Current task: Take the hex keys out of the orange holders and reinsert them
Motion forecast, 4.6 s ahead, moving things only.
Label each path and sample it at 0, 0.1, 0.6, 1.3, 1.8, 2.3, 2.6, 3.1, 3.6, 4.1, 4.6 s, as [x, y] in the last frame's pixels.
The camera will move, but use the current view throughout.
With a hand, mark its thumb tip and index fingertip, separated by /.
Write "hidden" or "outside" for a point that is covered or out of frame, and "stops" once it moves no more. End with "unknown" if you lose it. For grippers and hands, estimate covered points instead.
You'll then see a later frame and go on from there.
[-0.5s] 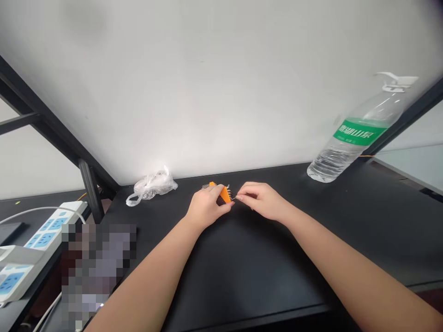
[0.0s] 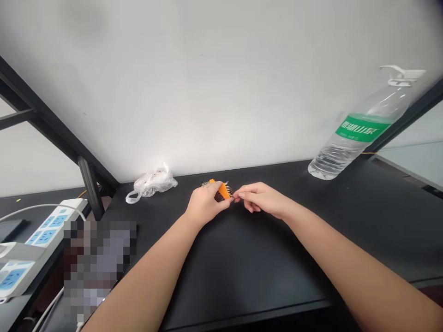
orange hex key holder: [224, 191] [222, 192] [223, 192] [224, 191] [223, 191] [226, 194] [225, 193] [227, 193] [232, 197] [230, 194] [239, 185]
left hand: [229, 199]/[225, 192] [229, 199]/[224, 193] [232, 200]/[225, 194] [231, 199]/[224, 196] [228, 198]/[222, 196] [231, 200]/[224, 193] [231, 201]/[225, 191] [233, 201]/[225, 193] [237, 207]/[232, 194] [234, 204]/[232, 189] [217, 193]/[215, 177]
right hand: [239, 195]/[234, 200] [239, 195]/[234, 200] [241, 202]/[231, 202] [244, 204]/[232, 201] [240, 200]/[233, 198] [236, 200]/[237, 203] [240, 204]/[240, 205] [237, 201]/[238, 204] [235, 198]/[232, 187] [232, 192]/[232, 198] [242, 185]/[243, 185]

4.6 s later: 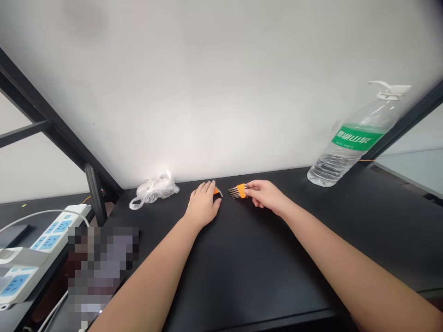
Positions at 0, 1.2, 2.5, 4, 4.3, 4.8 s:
orange hex key holder: [241, 191] [245, 183] stops
orange hex key holder: [216, 191] [226, 197] [230, 199] [232, 205] stops
bunch of silver hex keys: hidden [232, 199] [223, 201] [237, 203] stops
left hand: [220, 198]/[218, 183] [230, 206]/[231, 187] [231, 206]/[232, 188] [236, 212]/[238, 192] [235, 211]/[237, 196] [235, 213]/[237, 206]
right hand: [244, 191]/[245, 191] [234, 203]/[228, 194] [238, 205]/[229, 193] [232, 197]/[241, 207] stops

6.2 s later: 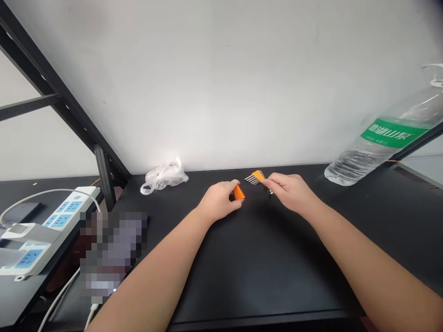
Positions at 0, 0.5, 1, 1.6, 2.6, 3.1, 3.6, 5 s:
bunch of silver hex keys: [270, 190] [268, 195] [266, 199] [269, 197] stops
silver hex key: hidden hidden hidden hidden [280, 209] [266, 183] [254, 193] [248, 195]
left hand: [242, 201]/[242, 191] [240, 201]/[241, 190] [241, 200]/[242, 189] [241, 198]/[244, 186] [240, 198]/[244, 181] stops
right hand: [265, 181]/[275, 193] [253, 199]/[267, 204] [266, 194]/[278, 202] [278, 210]/[284, 209] [295, 214]/[292, 212] [270, 184]/[271, 183] [254, 195]/[261, 200] [277, 203]/[278, 201]

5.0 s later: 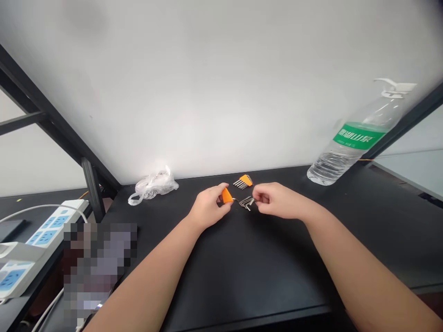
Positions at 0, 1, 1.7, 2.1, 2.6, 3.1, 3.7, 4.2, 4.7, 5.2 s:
silver hex key: [252, 201] [245, 197] [240, 191] [241, 200] [240, 200] [237, 199] [234, 199] hidden hidden hidden
silver hex key: hidden hidden hidden hidden hidden hidden [255, 213] [248, 193] [247, 192] [242, 199]
left hand: [230, 203]/[231, 186] [234, 207]/[236, 193] [232, 203]/[230, 186] [238, 207]/[236, 186] [234, 205]/[236, 182] [231, 204]/[234, 183] [227, 205]/[232, 187] [233, 209]/[237, 199] [236, 210]/[238, 203] [240, 211]/[241, 200]
right hand: [261, 207]/[262, 205] [243, 202]/[236, 201] [247, 192]/[244, 199] [245, 200]/[245, 205] [241, 198]/[245, 199] [247, 199]/[248, 202] [263, 215]/[262, 215] [244, 196]/[245, 193] [246, 195]/[242, 193] [243, 200]/[240, 200]

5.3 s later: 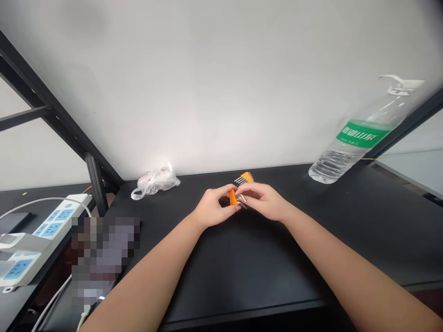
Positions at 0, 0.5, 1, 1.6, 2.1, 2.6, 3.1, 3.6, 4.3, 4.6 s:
orange hex key holder: [233, 198] [230, 196] [234, 200] [228, 190] [229, 192] [233, 195] [232, 193] [233, 194] [229, 191] [233, 196]
silver hex key: hidden hidden hidden [247, 198] [249, 190] [243, 186] [238, 189] [239, 192] [235, 191] hidden
silver hex key: hidden hidden hidden hidden hidden hidden hidden hidden [251, 205] [246, 188]
left hand: [241, 207]/[241, 199] [238, 204]/[239, 195] [239, 209]/[242, 195] [232, 199]/[234, 182] [233, 200]/[236, 182] [237, 204]/[242, 189] [237, 202]/[239, 187] [236, 203]/[239, 186] [233, 199]/[234, 181] [237, 204]/[240, 189]
right hand: [242, 199]/[238, 198] [240, 199]/[237, 200] [241, 200]/[240, 207] [255, 200]/[250, 203] [253, 199]/[250, 195] [246, 186]/[243, 185] [243, 192]/[235, 188] [241, 190]/[239, 193] [259, 207]/[260, 208] [248, 191]/[244, 187]

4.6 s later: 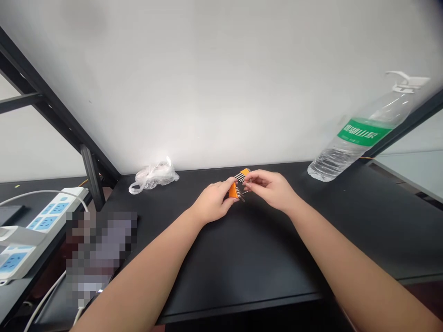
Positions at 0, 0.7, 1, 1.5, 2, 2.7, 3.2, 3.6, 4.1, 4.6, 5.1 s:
silver hex key: hidden hidden hidden hidden hidden [246, 195] [250, 179] [244, 181] [242, 181] [244, 182] [246, 187]
right hand: [248, 185]/[244, 182] [247, 184]/[241, 183] [245, 187]/[237, 188] [244, 184]/[234, 181] [242, 187]/[238, 192] [254, 197]/[255, 200] [253, 187]/[247, 182] [248, 181]/[243, 180] [247, 182]/[241, 182] [249, 181]/[243, 182] [247, 188]/[238, 189]

